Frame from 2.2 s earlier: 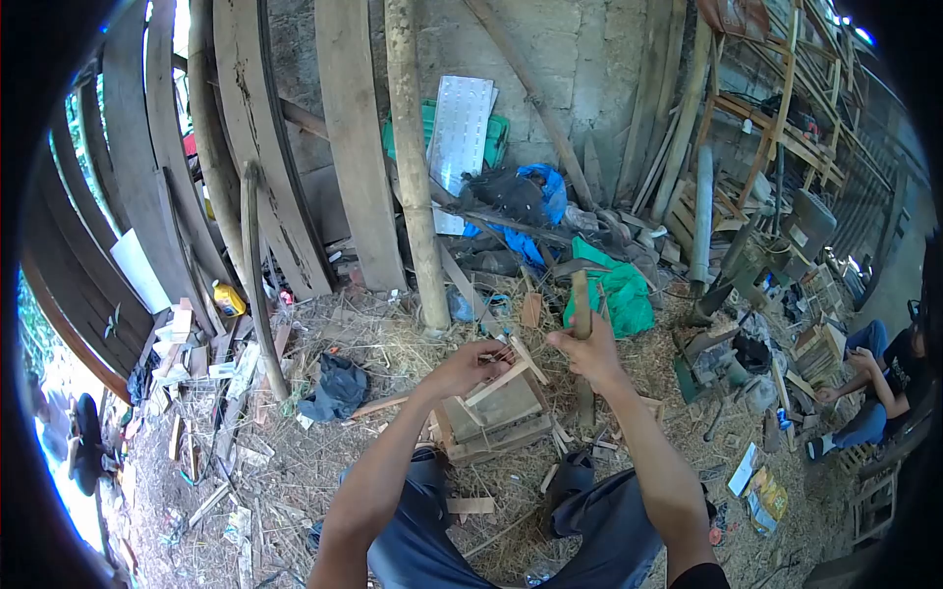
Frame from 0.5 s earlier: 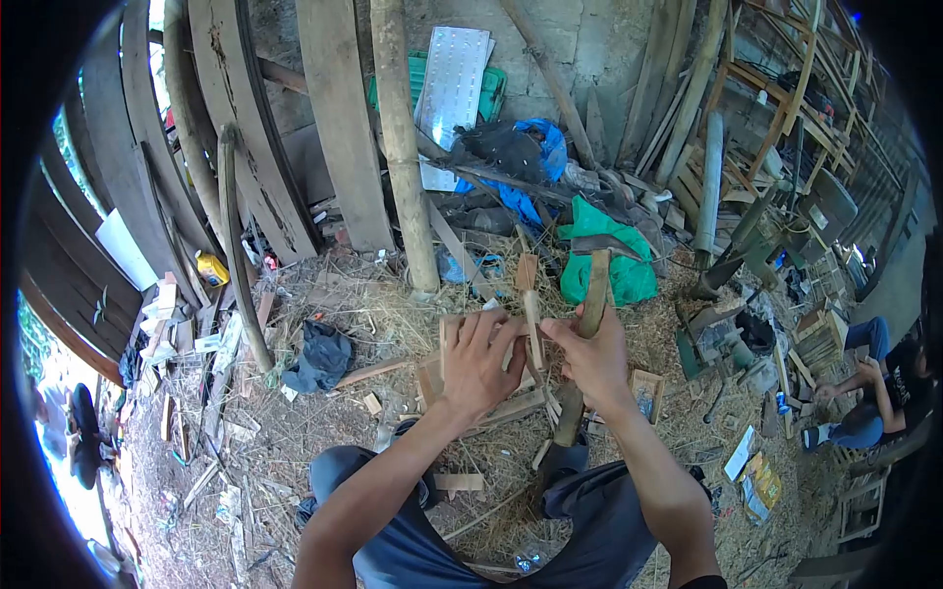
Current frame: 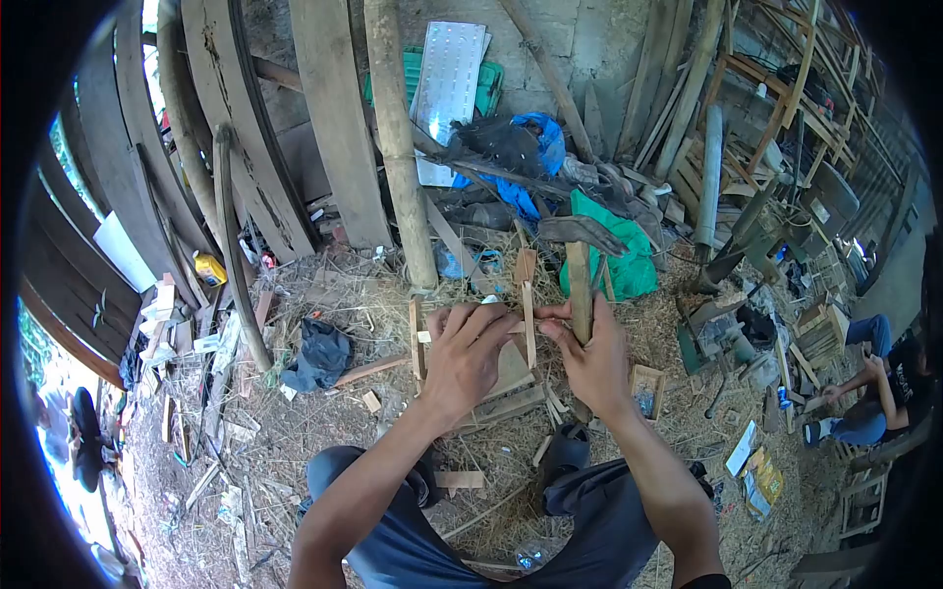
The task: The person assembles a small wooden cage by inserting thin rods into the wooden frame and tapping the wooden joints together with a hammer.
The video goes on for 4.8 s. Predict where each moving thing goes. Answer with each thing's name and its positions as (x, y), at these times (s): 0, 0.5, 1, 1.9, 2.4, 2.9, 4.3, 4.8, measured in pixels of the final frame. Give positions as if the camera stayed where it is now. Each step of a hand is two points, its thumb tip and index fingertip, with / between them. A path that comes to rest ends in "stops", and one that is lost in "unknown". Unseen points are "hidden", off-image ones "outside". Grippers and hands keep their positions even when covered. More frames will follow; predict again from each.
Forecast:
claw hammer with wooden handle: (581, 302) (577, 302) (560, 301) (525, 358) (525, 357) (524, 354) (531, 341) (525, 341)
small wooden cage frame: (483, 330) (476, 329) (488, 337) (477, 359) (477, 357) (476, 356) (486, 341) (482, 344)
left hand: (503, 340)/(517, 317) (502, 340)/(512, 320) (506, 337)/(513, 321) (473, 352)/(484, 348) (473, 356)/(480, 349) (476, 358)/(480, 349) (486, 327)/(479, 317) (481, 326)/(474, 316)
right hand: (548, 324)/(568, 307) (544, 326)/(562, 313) (545, 319)/(560, 314) (512, 374)/(520, 370) (513, 374)/(522, 372) (512, 358)/(520, 358) (532, 343)/(541, 330) (527, 346)/(537, 336)

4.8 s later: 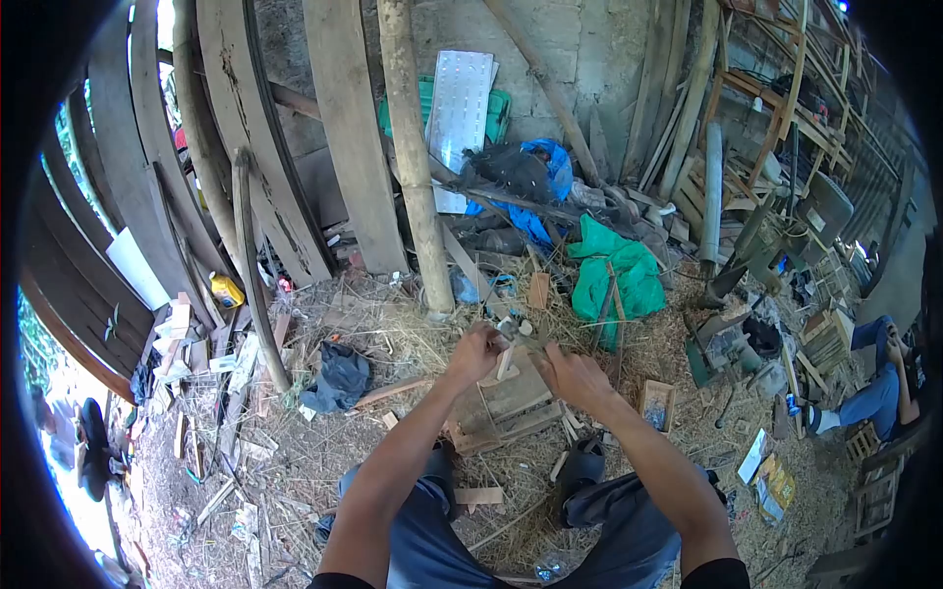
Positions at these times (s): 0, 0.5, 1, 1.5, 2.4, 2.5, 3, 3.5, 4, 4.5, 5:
claw hammer with wooden handle: (545, 358) (562, 356) (534, 360) (539, 341) (562, 378) (558, 376) (543, 375) (541, 377) (541, 378) (540, 381) (581, 310)
small wooden cage frame: (504, 362) (505, 360) (497, 362) (495, 347) (535, 367) (532, 365) (502, 368) (501, 367) (501, 367) (501, 364) (505, 358)
left hand: (503, 345)/(496, 336) (499, 352)/(493, 343) (488, 350)/(484, 339) (493, 342)/(485, 332) (532, 364)/(525, 350) (525, 366)/(518, 351) (512, 374)/(502, 360) (506, 369)/(503, 357) (504, 372)/(501, 361) (508, 368)/(498, 360) (518, 331)/(519, 325)
right hand: (548, 363)/(557, 353) (559, 361)/(569, 353) (527, 362)/(534, 366) (535, 348)/(540, 345) (555, 378)/(562, 377) (553, 377)/(559, 378) (536, 384)/(544, 383) (536, 387)/(544, 384) (534, 389)/(542, 389) (531, 389)/(540, 389) (552, 323)/(565, 312)

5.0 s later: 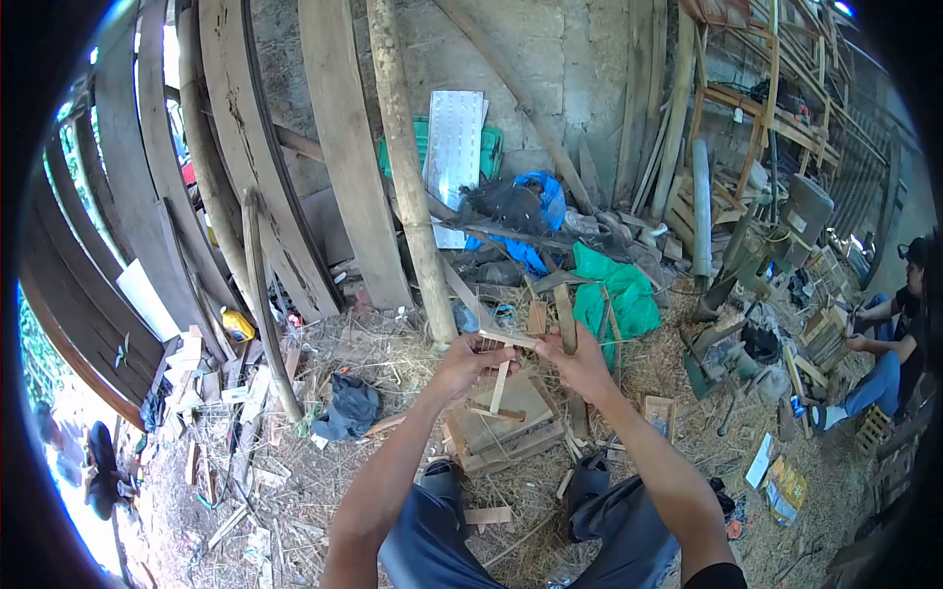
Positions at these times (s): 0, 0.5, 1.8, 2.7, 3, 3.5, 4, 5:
claw hammer with wooden handle: (567, 330) (558, 337) (527, 387) (512, 380) (513, 377) (523, 369) (521, 376) (539, 363)
left hand: (511, 352)/(513, 347) (507, 361)/(497, 337) (497, 372)/(486, 361) (496, 376)/(484, 364) (499, 376)/(491, 362) (498, 377)/(488, 364) (499, 377)/(491, 365) (500, 364)/(491, 356)
right hand: (542, 343)/(553, 333) (536, 352)/(551, 332) (517, 380)/(517, 393) (513, 388)/(520, 385) (514, 384)/(523, 381) (518, 381)/(527, 381) (519, 388)/(528, 388) (532, 369)/(539, 373)

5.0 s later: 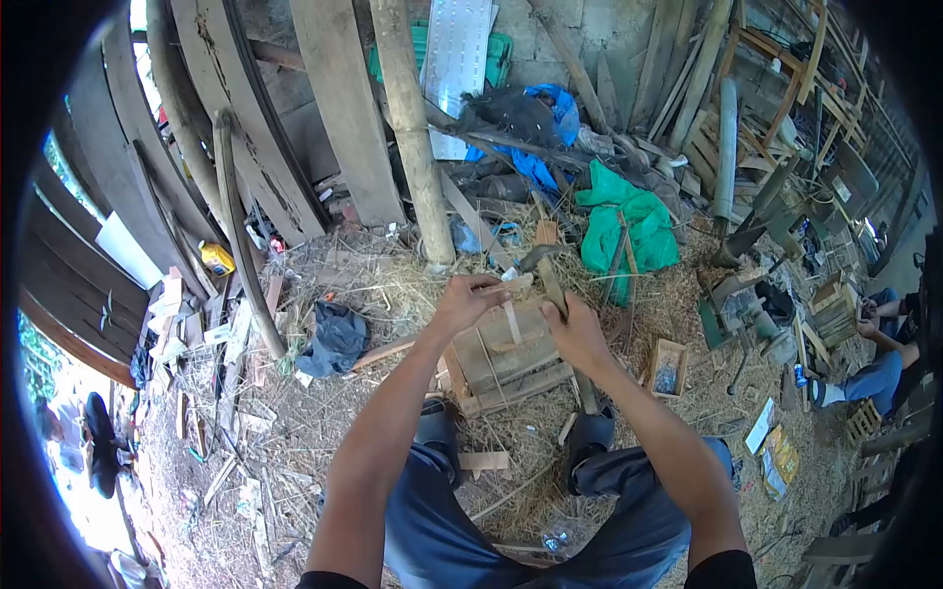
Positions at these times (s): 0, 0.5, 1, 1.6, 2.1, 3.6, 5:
claw hammer with wooden handle: (557, 299) (588, 294) (631, 301) (571, 344) (574, 338) (559, 341) (560, 337)
small wooden cage frame: (510, 312) (527, 318) (574, 308) (515, 311) (509, 318) (518, 337) (516, 325)
left hand: (508, 296)/(496, 285) (529, 300)/(517, 291) (571, 264)/(571, 257) (541, 299)/(528, 287) (521, 318)/(522, 304) (517, 341)/(523, 334) (521, 327)/(515, 311)
right hand: (549, 306)/(556, 311) (579, 301)/(586, 306) (611, 270)/(613, 287) (561, 302)/(559, 310) (563, 330)/(559, 342) (556, 352)/(563, 351) (553, 346)/(561, 348)

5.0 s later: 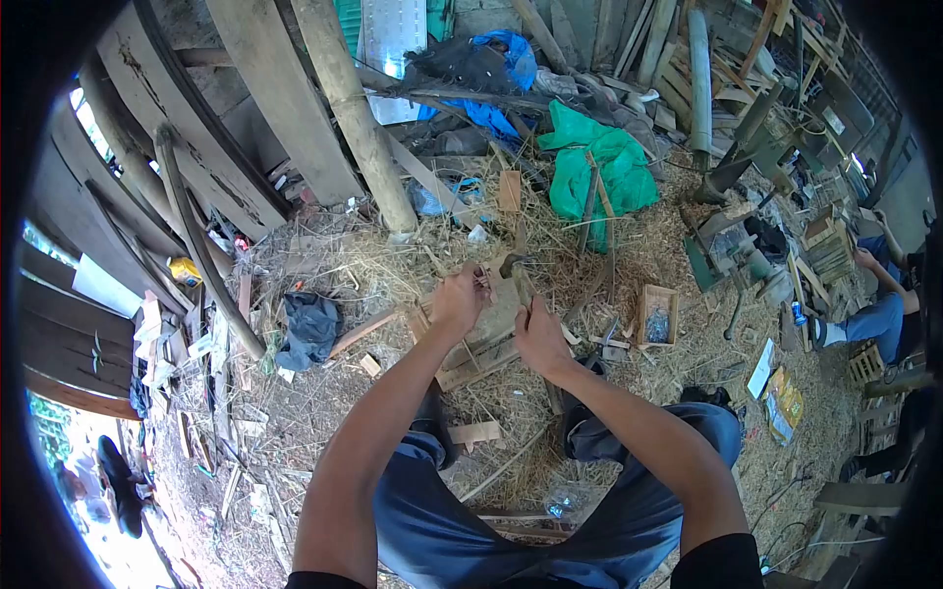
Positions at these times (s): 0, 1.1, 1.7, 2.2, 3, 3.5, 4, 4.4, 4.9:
claw hammer with wooden handle: (528, 300) (536, 269) (518, 283) (519, 276) (516, 279) (511, 286) (516, 281) (565, 227) (552, 268)
small wooden cage frame: (479, 292) (485, 289) (488, 281) (488, 274) (485, 273) (487, 274) (489, 273) (505, 278) (479, 301)
left hand: (484, 293)/(476, 276) (487, 277)/(478, 258) (483, 282)/(473, 266) (484, 269)/(474, 257) (484, 272)/(474, 255) (483, 273)/(477, 259) (484, 277)/(476, 263) (505, 261)/(503, 242) (501, 259)/(491, 240)
right hand: (521, 312)/(531, 312) (531, 278)/(540, 283) (514, 295)/(525, 291) (516, 289)/(531, 291) (515, 299)/(528, 296) (515, 300)/(529, 294) (515, 299)/(531, 296) (545, 240)/(547, 225) (533, 269)/(532, 277)

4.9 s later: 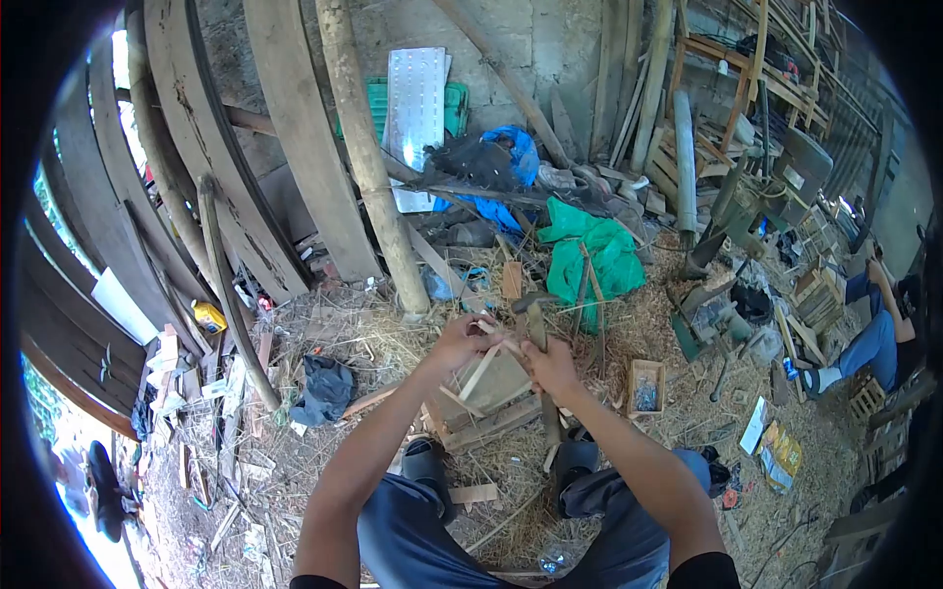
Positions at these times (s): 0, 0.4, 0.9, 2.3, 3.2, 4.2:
claw hammer with wooden handle: (539, 342) (527, 366) (521, 365) (526, 360) (551, 385) (544, 386)
left hand: (499, 335)/(492, 320) (501, 366)/(487, 342) (489, 367)/(494, 362) (493, 365)/(499, 351) (484, 386)/(481, 356) (499, 395)/(511, 354)
right hand: (524, 343)/(523, 349) (520, 369)/(529, 372) (517, 372)/(525, 371) (523, 360)/(533, 360) (553, 401)/(561, 385) (551, 391)/(552, 378)

